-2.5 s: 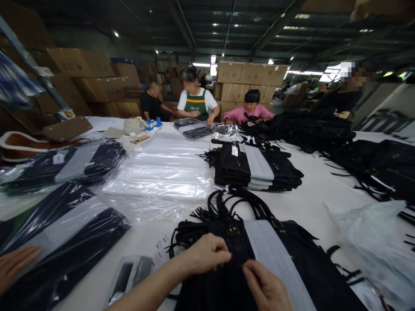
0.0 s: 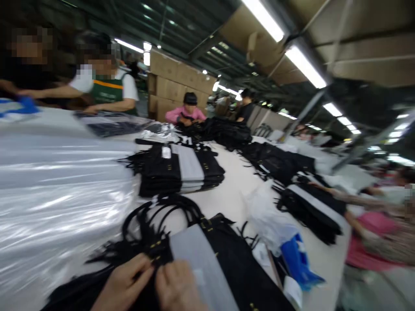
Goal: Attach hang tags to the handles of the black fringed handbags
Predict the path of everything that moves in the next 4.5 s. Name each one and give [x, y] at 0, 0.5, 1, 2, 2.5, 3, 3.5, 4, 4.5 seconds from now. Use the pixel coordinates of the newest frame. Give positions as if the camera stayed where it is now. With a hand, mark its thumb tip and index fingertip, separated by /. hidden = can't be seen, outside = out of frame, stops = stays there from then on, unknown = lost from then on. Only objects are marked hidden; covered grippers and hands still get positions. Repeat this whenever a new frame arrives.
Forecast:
grey barcode hang tag: [198, 276] [198, 276] [198, 276] [157, 304] [161, 295] [161, 289] [162, 287] [163, 288] [160, 291]

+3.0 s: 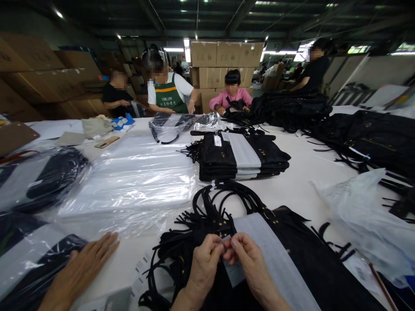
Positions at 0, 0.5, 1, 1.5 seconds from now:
left hand: [220, 244]/[221, 241] [222, 247]/[227, 254] [222, 248]/[227, 256] [222, 248]/[226, 258]

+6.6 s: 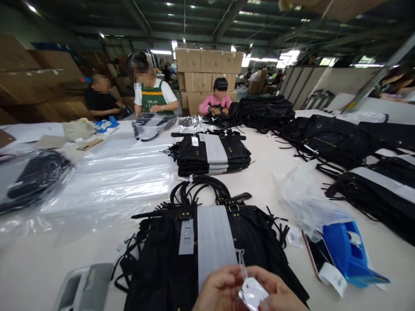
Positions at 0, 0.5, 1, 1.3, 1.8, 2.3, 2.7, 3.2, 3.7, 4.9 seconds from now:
small white tag with string loop: [252, 294] [240, 300] [219, 277] [205, 242] [202, 227] [197, 214] [192, 210] [192, 211] [178, 209] [194, 223]
left hand: [236, 280]/[244, 272] [218, 263]/[221, 258] [212, 261]/[218, 260] [183, 231]/[187, 221] [189, 207]/[183, 209] [186, 201]/[185, 206] [182, 209]/[187, 208] [179, 208]/[182, 209] [170, 209]/[172, 209] [177, 202]/[176, 204]

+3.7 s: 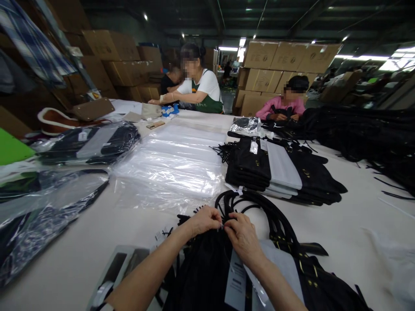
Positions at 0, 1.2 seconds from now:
small white tag with string loop: [228, 230] [250, 266]
left hand: [220, 227]/[221, 226] [234, 226]/[231, 226]
right hand: [228, 227]/[224, 228] [251, 264]/[254, 261]

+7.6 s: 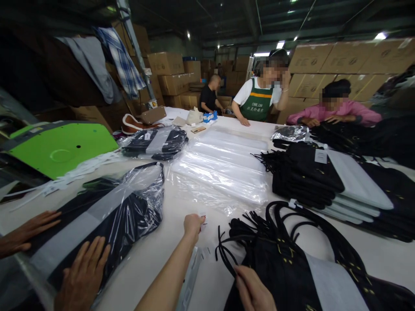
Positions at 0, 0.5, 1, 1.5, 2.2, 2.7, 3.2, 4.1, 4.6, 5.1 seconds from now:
grey barcode hang tag: [203, 223] [203, 217] [209, 222] [231, 210] outside outside outside outside outside [312, 306]
left hand: [204, 214]/[203, 220] [203, 218]/[200, 220] [196, 253]/[192, 249] [187, 251]/[184, 248] outside outside [270, 245]/[278, 243] [274, 248]/[273, 252] [276, 251]/[276, 257] [292, 257]/[294, 263]
right hand: [228, 270]/[224, 262] [200, 227]/[201, 232] [206, 220]/[204, 226] [233, 205]/[231, 210] outside outside [308, 269]/[302, 274] outside/[317, 289] [337, 308]/[332, 299] [332, 296]/[324, 295]

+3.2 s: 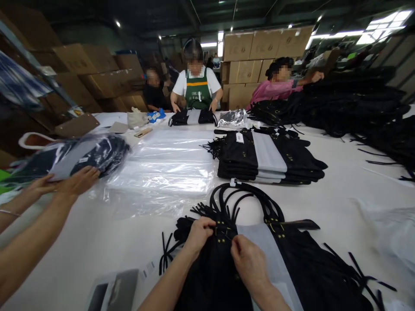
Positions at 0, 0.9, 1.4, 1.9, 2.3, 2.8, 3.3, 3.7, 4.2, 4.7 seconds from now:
grey barcode hang tag: [280, 289] [257, 276] [263, 284] [255, 266] [239, 255] [239, 258] [238, 256] [233, 249] [232, 252] [230, 254]
left hand: [208, 232]/[218, 227] [209, 235]/[211, 239] [210, 237]/[212, 243] [224, 236]/[225, 242] [233, 248]/[239, 252] [231, 244]/[233, 254] [231, 245]/[232, 256] [223, 243]/[232, 246] [225, 246]/[229, 252] [224, 245]/[228, 253]
right hand: [236, 241]/[233, 247] [244, 284]/[243, 256] [257, 264]/[254, 259] [252, 257]/[248, 258] [239, 247]/[239, 253] [239, 239]/[236, 244] [236, 241]/[234, 242] [236, 240]/[236, 242] [230, 242]/[229, 246] [228, 242]/[229, 251]

